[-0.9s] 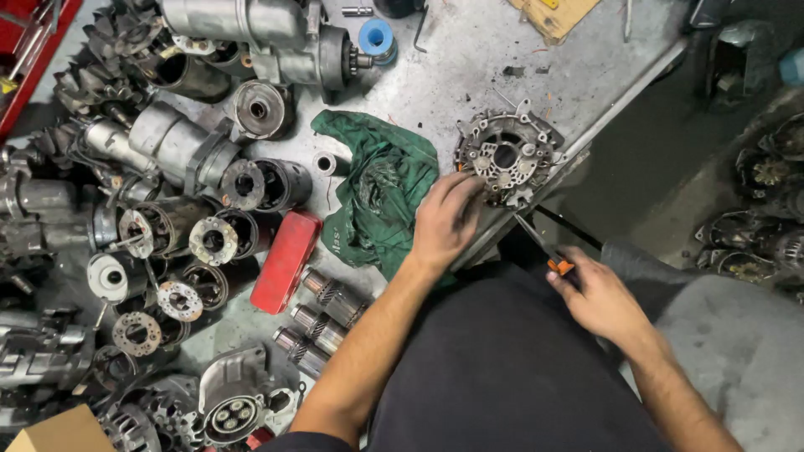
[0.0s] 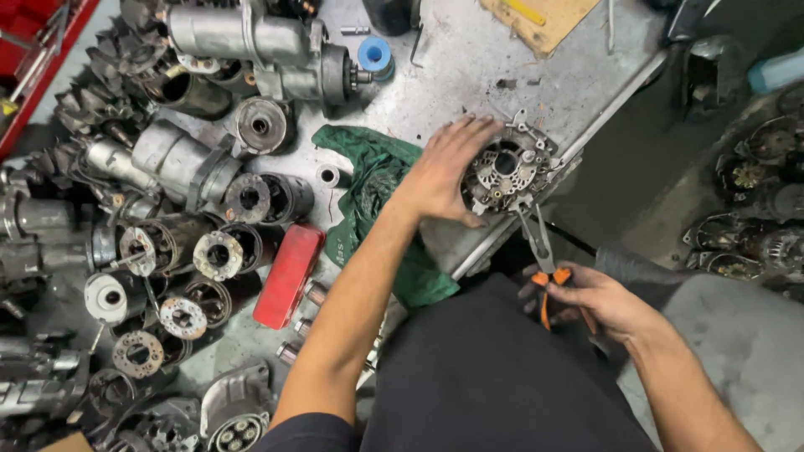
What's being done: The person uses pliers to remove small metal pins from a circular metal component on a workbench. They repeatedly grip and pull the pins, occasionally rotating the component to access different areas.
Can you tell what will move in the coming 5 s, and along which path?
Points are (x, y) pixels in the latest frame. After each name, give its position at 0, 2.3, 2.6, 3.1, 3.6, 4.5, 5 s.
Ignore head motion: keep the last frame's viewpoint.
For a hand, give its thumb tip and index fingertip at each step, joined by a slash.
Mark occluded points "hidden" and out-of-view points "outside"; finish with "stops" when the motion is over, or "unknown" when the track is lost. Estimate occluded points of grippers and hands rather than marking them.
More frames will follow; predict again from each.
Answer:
orange-handled needle-nose pliers: (548, 269) (638, 126) (562, 216) (524, 213) (524, 214) (530, 207) (545, 213)
round metal alternator housing: (507, 166) (511, 110) (494, 117) (490, 117) (499, 113) (490, 113) (498, 117)
left hand: (489, 243)/(499, 122) (523, 178)/(486, 94) (499, 162)/(481, 87) (509, 144)/(510, 134) (516, 142)/(516, 132) (519, 143)/(520, 134) (488, 117)/(490, 99)
right hand: (537, 286)/(546, 268) (650, 153)/(660, 128) (561, 235)/(571, 222) (512, 225)/(523, 208) (515, 224)/(514, 210) (524, 224)/(525, 208) (545, 229)/(546, 220)

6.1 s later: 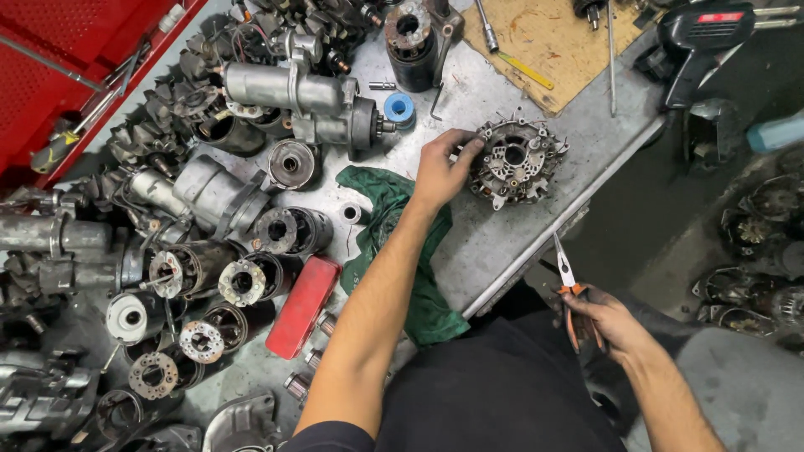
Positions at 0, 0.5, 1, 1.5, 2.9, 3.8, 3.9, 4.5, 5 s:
orange-handled needle-nose pliers: (569, 284) (569, 285) (565, 284) (555, 300) (541, 262) (570, 260) (574, 256) (567, 227) (548, 245)
round metal alternator housing: (515, 159) (516, 158) (513, 154) (513, 165) (509, 168) (513, 170) (515, 169) (469, 171) (472, 177)
left hand: (482, 143)/(481, 141) (489, 173)/(492, 161) (481, 160)/(481, 155) (486, 180)/(485, 175) (523, 210)/(527, 195) (549, 197)/(537, 195) (542, 203)/(537, 189) (435, 205)/(449, 156) (483, 233)/(435, 169)
right hand: (561, 292)/(562, 295) (561, 293)/(563, 297) (552, 294)/(555, 295) (552, 309)/(549, 307) (540, 268)/(538, 271) (570, 274)/(572, 258) (574, 272)/(574, 255) (556, 249)/(564, 236) (548, 260)/(547, 258)

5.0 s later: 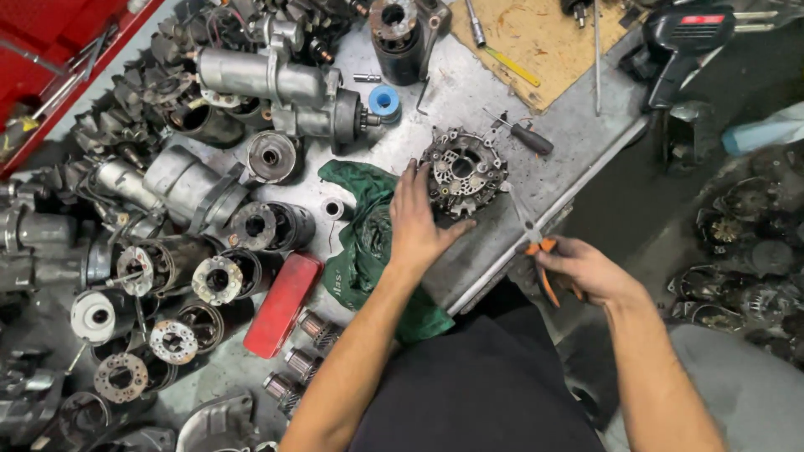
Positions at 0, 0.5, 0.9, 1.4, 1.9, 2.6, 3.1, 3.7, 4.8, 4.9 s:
orange-handled needle-nose pliers: (538, 241) (518, 243) (520, 246) (520, 240) (532, 237) (527, 236) (537, 252) (547, 217) (505, 266) (504, 265)
left hand: (474, 229)/(427, 163) (471, 229)/(424, 163) (470, 228)/(424, 163) (470, 229)/(424, 164) (471, 230)/(425, 165) (475, 229)/(424, 168) (450, 229)/(441, 152) (451, 226)/(439, 151) (467, 234)/(444, 163) (466, 234)/(443, 162)
right hand: (538, 257)/(536, 255) (521, 259)/(512, 252) (521, 260)/(516, 256) (516, 254)/(515, 251) (528, 246)/(525, 253) (528, 247)/(524, 258) (543, 275)/(533, 264) (561, 234)/(565, 220) (499, 277)/(499, 272) (496, 275)/(497, 273)

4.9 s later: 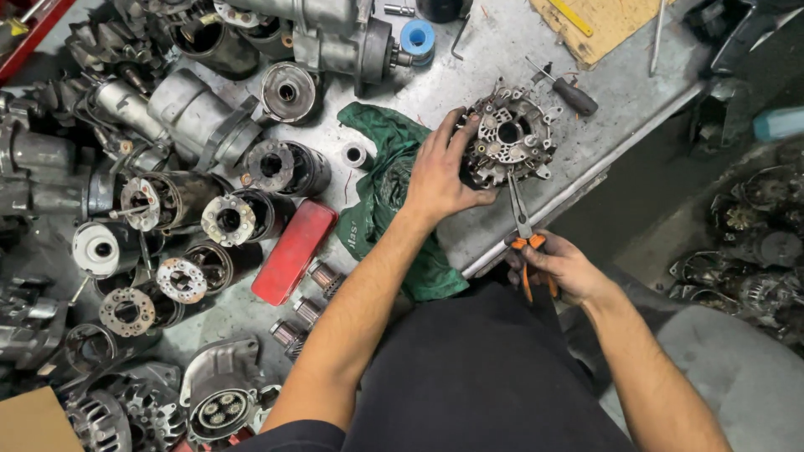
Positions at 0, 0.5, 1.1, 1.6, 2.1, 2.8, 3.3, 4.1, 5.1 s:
orange-handled needle-nose pliers: (526, 236) (528, 233) (537, 236) (548, 242) (584, 226) (602, 213) (591, 205) (599, 234) (534, 237)
left hand: (492, 200)/(478, 118) (493, 201)/(480, 118) (493, 203)/(481, 119) (495, 204)/(480, 120) (498, 204)/(479, 123) (516, 206)/(479, 141) (516, 206)/(479, 141) (506, 205)/(472, 146) (487, 203)/(484, 150)
right hand: (518, 246)/(516, 243) (530, 228)/(522, 247) (538, 238)/(531, 245) (546, 254)/(555, 235) (592, 252)/(589, 213) (604, 217)/(589, 163) (587, 219)/(572, 169) (604, 263)/(602, 226) (543, 242)/(530, 232)

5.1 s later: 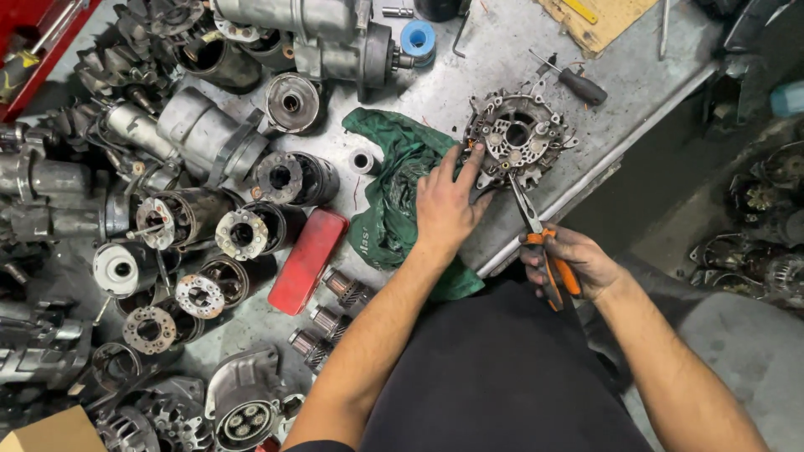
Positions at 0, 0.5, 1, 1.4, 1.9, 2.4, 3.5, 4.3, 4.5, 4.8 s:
left hand: (487, 200)/(481, 148) (491, 198)/(486, 152) (490, 202)/(483, 151) (494, 204)/(484, 152) (487, 197)/(488, 159) (484, 197)/(488, 162) (485, 204)/(467, 109) stops
right hand: (546, 237)/(533, 228) (540, 242)/(538, 228) (553, 253)/(543, 243) (551, 250)/(541, 235) (520, 252)/(532, 240) (547, 252)/(551, 236) (521, 258)/(517, 239) (518, 247)/(523, 233) (525, 243)/(520, 229) (522, 252)/(518, 239)

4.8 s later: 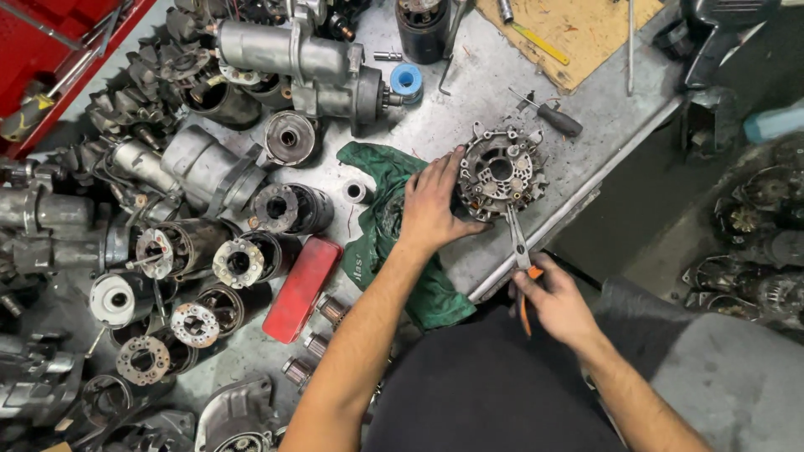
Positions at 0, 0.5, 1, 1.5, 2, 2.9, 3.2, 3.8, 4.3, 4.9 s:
orange-handled needle-nose pliers: (524, 265) (540, 285) (521, 261) (519, 262) (530, 282) (525, 265) (523, 265) (529, 261) (520, 267) (532, 259)
left hand: (486, 232)/(460, 147) (492, 235)/(448, 175) (495, 210)/(495, 202) (497, 209)/(497, 201) (473, 239)/(474, 150) (488, 226)/(473, 166) stops
right hand: (521, 277)/(516, 265) (534, 302)/(530, 290) (510, 279)/(511, 263) (526, 264)/(516, 255) (528, 290)/(521, 274) (515, 277)/(510, 263) (511, 273)/(506, 256) (518, 270)/(512, 259) (525, 268)/(516, 256) (517, 277)/(524, 266)

